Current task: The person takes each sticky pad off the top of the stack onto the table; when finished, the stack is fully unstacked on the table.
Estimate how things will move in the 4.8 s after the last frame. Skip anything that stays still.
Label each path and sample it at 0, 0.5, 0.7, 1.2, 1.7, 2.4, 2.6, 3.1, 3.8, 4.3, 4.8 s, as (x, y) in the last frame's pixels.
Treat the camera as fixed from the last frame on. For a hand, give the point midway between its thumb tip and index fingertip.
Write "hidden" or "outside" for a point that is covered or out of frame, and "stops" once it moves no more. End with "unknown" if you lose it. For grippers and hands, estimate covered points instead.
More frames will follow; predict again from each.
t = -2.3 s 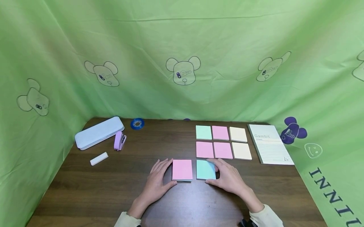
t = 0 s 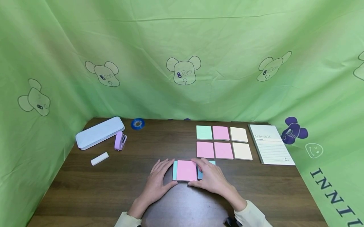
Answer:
pink sticky pad: (187, 170) (188, 171) (191, 170) (209, 170) (224, 171) (227, 171) stops
right hand: (193, 174) (194, 174) (196, 174) (214, 173) (229, 174) (234, 173) (233, 173) (225, 172) (202, 172) (190, 173) (188, 173)

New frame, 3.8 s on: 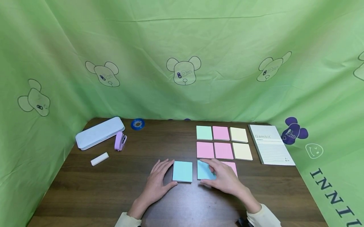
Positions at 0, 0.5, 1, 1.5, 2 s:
light blue sticky pad: (183, 172) (183, 172) (182, 170) (186, 160) (185, 150)
right hand: (202, 172) (190, 173) (188, 173) (192, 163) (191, 152)

